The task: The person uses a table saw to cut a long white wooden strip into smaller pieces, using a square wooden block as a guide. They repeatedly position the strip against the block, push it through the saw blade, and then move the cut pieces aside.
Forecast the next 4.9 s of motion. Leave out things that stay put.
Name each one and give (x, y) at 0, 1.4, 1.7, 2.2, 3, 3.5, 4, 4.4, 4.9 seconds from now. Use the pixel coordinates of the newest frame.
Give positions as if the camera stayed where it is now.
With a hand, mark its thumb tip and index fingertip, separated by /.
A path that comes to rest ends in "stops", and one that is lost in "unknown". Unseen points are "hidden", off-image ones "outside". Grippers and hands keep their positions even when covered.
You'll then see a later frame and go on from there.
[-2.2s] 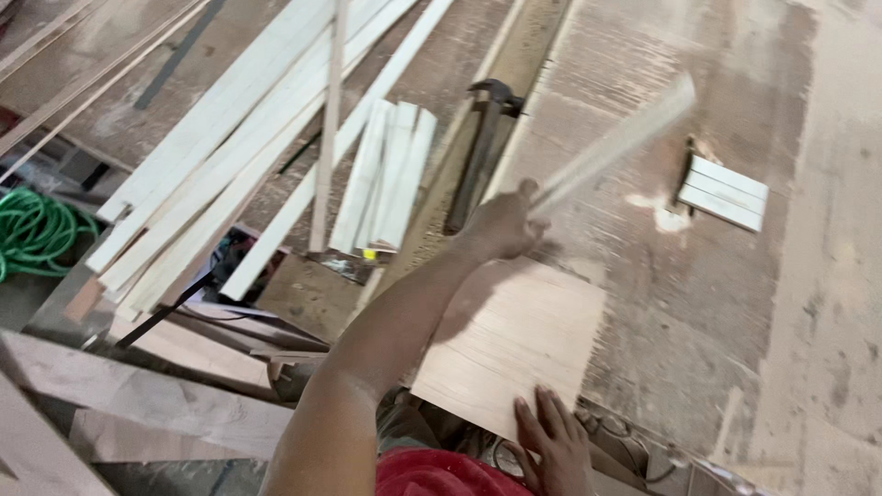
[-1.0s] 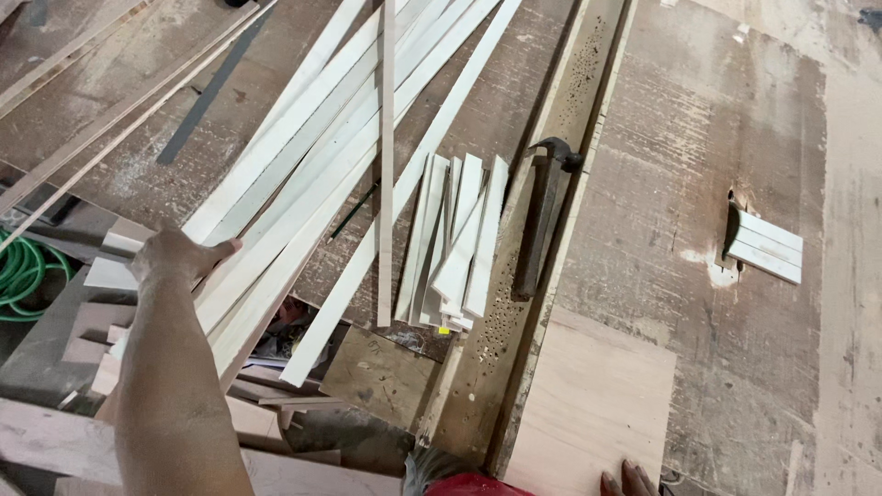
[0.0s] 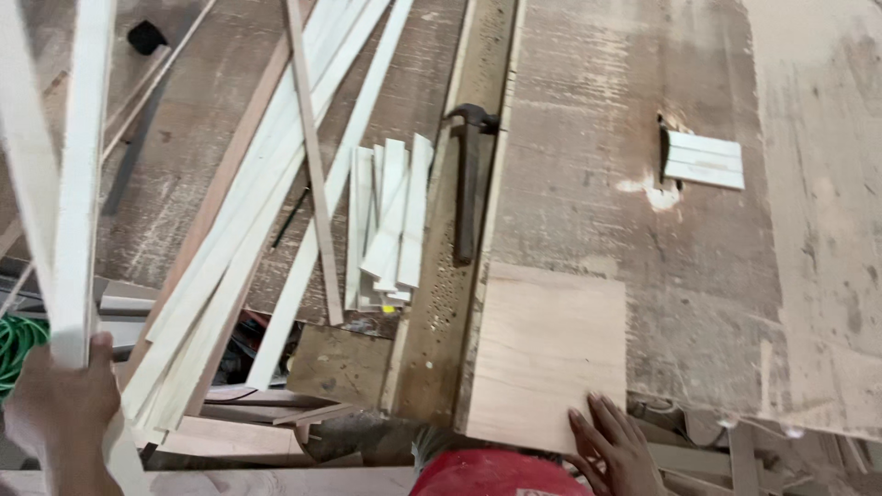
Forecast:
square plywood guide block: (549, 358) (590, 394) (591, 395) (591, 395) (645, 425) (688, 457) (676, 433) (625, 385) (609, 386)
bunch of three long white wooden strips: (66, 179) outside outside outside outside outside (880, 287) (843, 271) (833, 265)
left hand: (99, 335)/(66, 369) (607, 292)/(612, 284) (629, 291)/(596, 280) (614, 268)/(590, 254) (627, 317)/(627, 294) (622, 333)/(620, 308) (617, 294)/(618, 263) (596, 263)/(581, 244) (583, 258)/(582, 236)
right hand: (569, 458)/(574, 411) (646, 480)/(648, 480) (646, 480)/(642, 465) (643, 481)/(642, 468) outside/(713, 489) outside outside/(753, 489) (710, 451)/(694, 428) (681, 451)/(685, 427)

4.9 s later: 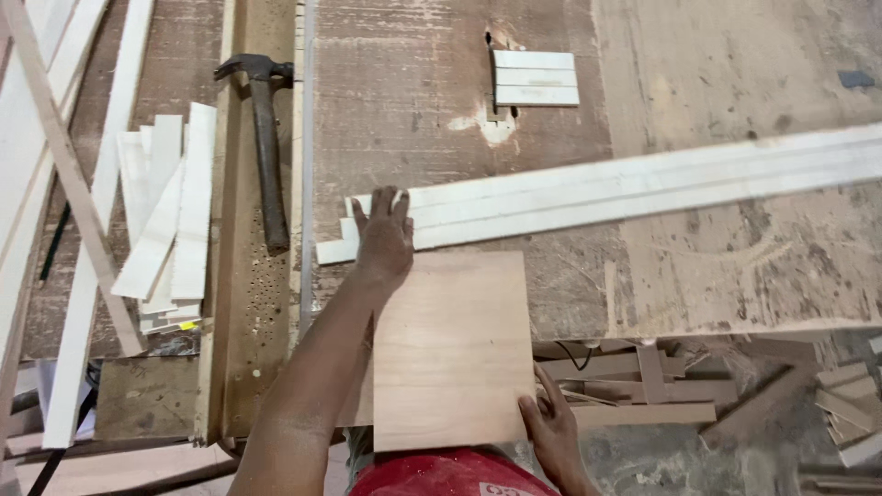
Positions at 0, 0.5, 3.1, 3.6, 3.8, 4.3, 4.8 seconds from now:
square plywood guide block: (451, 349) (428, 321) (445, 311) (427, 311) (411, 308) (392, 306) (402, 282)
bunch of three long white wooden strips: (606, 189) (584, 197) (578, 189) (573, 184) (557, 184) (565, 180) (596, 153)
left hand: (409, 219)/(407, 194) (381, 207)/(401, 172) (706, 270)/(689, 268) (425, 211)/(403, 181) (417, 216)/(387, 180) (399, 194)/(383, 178) (379, 156)/(375, 153)
right hand: (524, 396)/(535, 367) (503, 371)/(515, 340) (772, 173)/(768, 213) (460, 432)/(461, 365) (457, 400)/(449, 368) (440, 401)/(431, 368) (439, 366)/(435, 339)

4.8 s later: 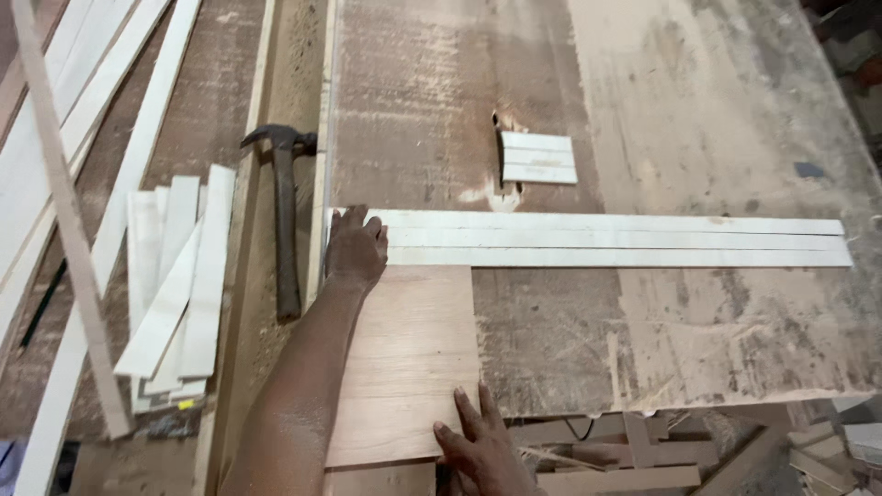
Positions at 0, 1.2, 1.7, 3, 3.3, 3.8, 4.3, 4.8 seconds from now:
square plywood guide block: (405, 364) (397, 255) (397, 337) (402, 385) (398, 386) (398, 369) (399, 372) (405, 383)
bunch of three long white wooden strips: (593, 240) (550, 156) (664, 173) (664, 173) (664, 173) (664, 173) (634, 157) (675, 285)
bunch of short white wooden strips: hidden hidden (423, 220) (243, 174) (180, 221) stops
left hand: (384, 232)/(380, 228) (380, 141)/(377, 130) (372, 207)/(372, 182) (242, 258)/(179, 249) (186, 231)/(111, 218) (440, 321)/(434, 335) (436, 320)/(431, 335) (455, 318)/(436, 288)
right hand: (439, 453)/(437, 425) (432, 335)/(431, 308) (455, 428)/(435, 397) (437, 495)/(438, 451) (505, 442)/(504, 422) (636, 219)/(662, 184) (648, 175)/(664, 143) (679, 308)/(691, 261)

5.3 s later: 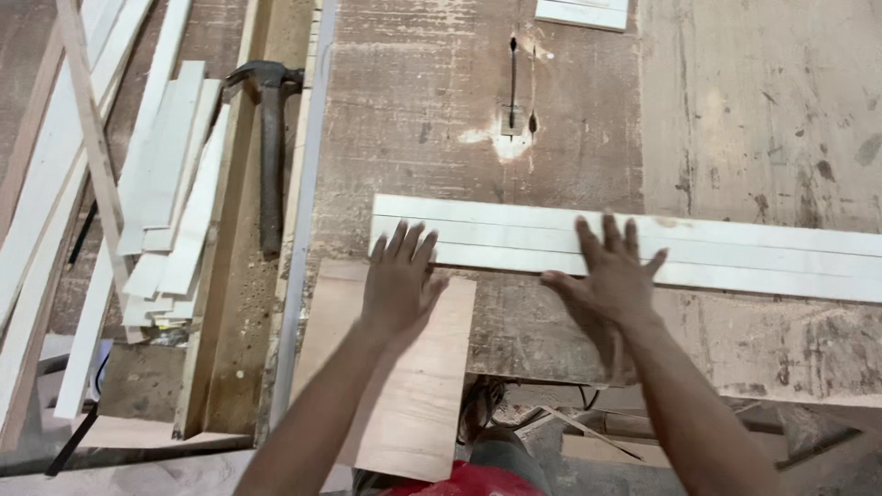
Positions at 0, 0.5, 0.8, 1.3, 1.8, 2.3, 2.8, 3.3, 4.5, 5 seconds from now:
square plywood guide block: (383, 365) (387, 371) (389, 367) (375, 354) (370, 335) (390, 334) (390, 334) (390, 334) (376, 289) (378, 226)
bunch of three long white wooden strips: (634, 248) (582, 243) (578, 240) (578, 242) (551, 218) (572, 221) (562, 219) (571, 220) (553, 177) (546, 130)
left hand: (450, 277)/(435, 236) (413, 259)/(412, 215) (410, 245)/(411, 212) (416, 248)/(404, 214) (397, 233)/(385, 199) (392, 226)/(388, 204) (396, 219)/(389, 195) (392, 217)/(385, 196) (376, 164)/(384, 136) (383, 112)/(391, 85)
right hand: (544, 270)/(578, 216) (471, 408)/(470, 383) (434, 480)/(439, 405) (444, 459)/(430, 399) (437, 440)/(433, 375) (809, 234)/(822, 235) unknown

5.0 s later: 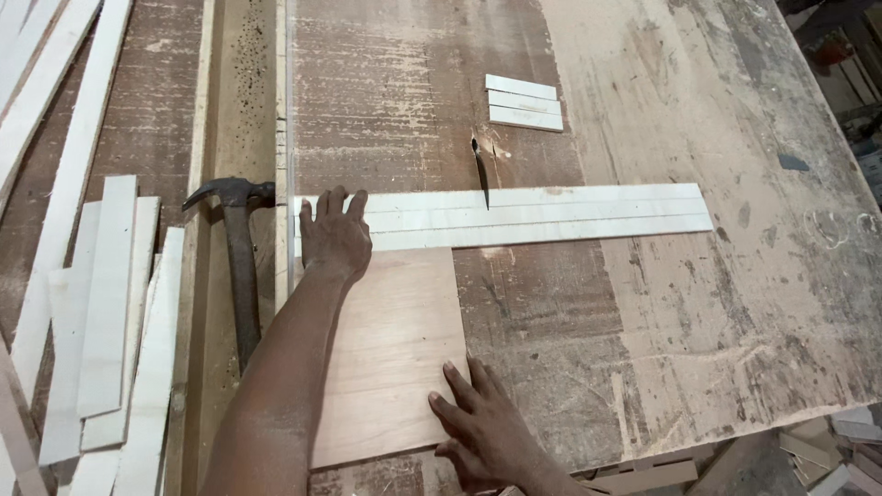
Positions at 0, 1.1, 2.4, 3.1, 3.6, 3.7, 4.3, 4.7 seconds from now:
square plywood guide block: (383, 353) (387, 413) (408, 476) (403, 464) (398, 458) (399, 457) outside outside
bunch of three long white wooden strips: (504, 216) (597, 188) (597, 188) (596, 192) (619, 250) (625, 281) (485, 341) (466, 335)
bunch of short white wooden strips: hidden (401, 262) (296, 204) (113, 320) stops
left hand: (359, 222)/(363, 193) (372, 263)/(364, 230) (317, 338)/(270, 316) (385, 431)/(362, 402) (385, 422)/(368, 384) (389, 423)/(373, 383) (432, 395)/(420, 354) (403, 377)/(388, 336)
right hand: (437, 450)/(432, 397) outside/(439, 454) (550, 449)/(559, 433) (652, 178)/(651, 164) (688, 238)/(684, 229) (696, 271)/(691, 261) (557, 333)/(570, 309) (594, 336)/(601, 348)

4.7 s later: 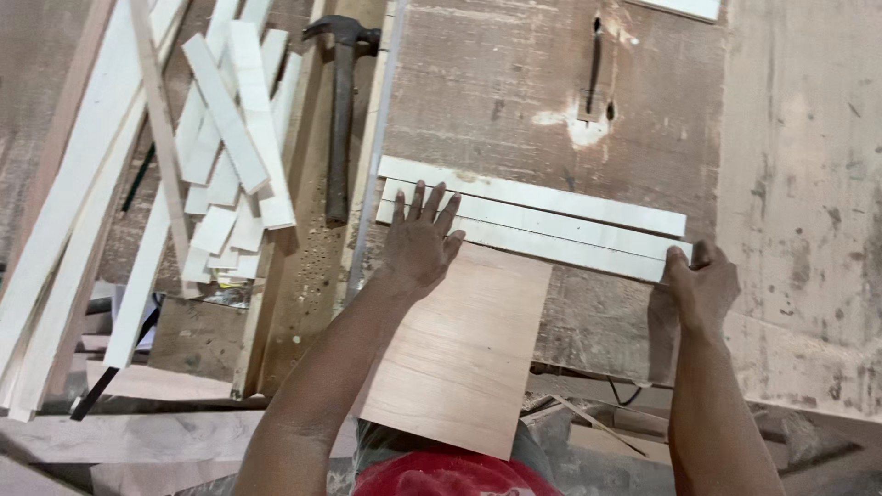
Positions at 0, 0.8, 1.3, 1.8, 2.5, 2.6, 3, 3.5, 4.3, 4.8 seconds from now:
square plywood guide block: (448, 344) (448, 337) (437, 323) (437, 304) (438, 307) (438, 307) (438, 307) (439, 287) (453, 200) (458, 189)
bunch of three long white wooden strips: (533, 220) (529, 212) (528, 205) (528, 186) (528, 185) (525, 185) (529, 189) (524, 163) (530, 82) (493, 67)
left hand: (461, 232)/(456, 195) (439, 203)/(444, 171) (445, 195)/(444, 164) (441, 171)/(451, 136) (437, 169)/(448, 141) (438, 169)/(447, 142) (436, 166)/(442, 140) (444, 142)/(448, 120) (453, 61)/(457, 40) (452, 55)/(458, 27)
right hand: (675, 250)/(679, 265) (483, 452)/(495, 378) (478, 428)/(472, 378) (484, 407)/(468, 362) (664, 243)/(667, 238) (660, 246)/(661, 248) (490, 347)/(464, 363) (447, 369)/(452, 335) (456, 271)/(461, 235) (459, 260)/(462, 226)

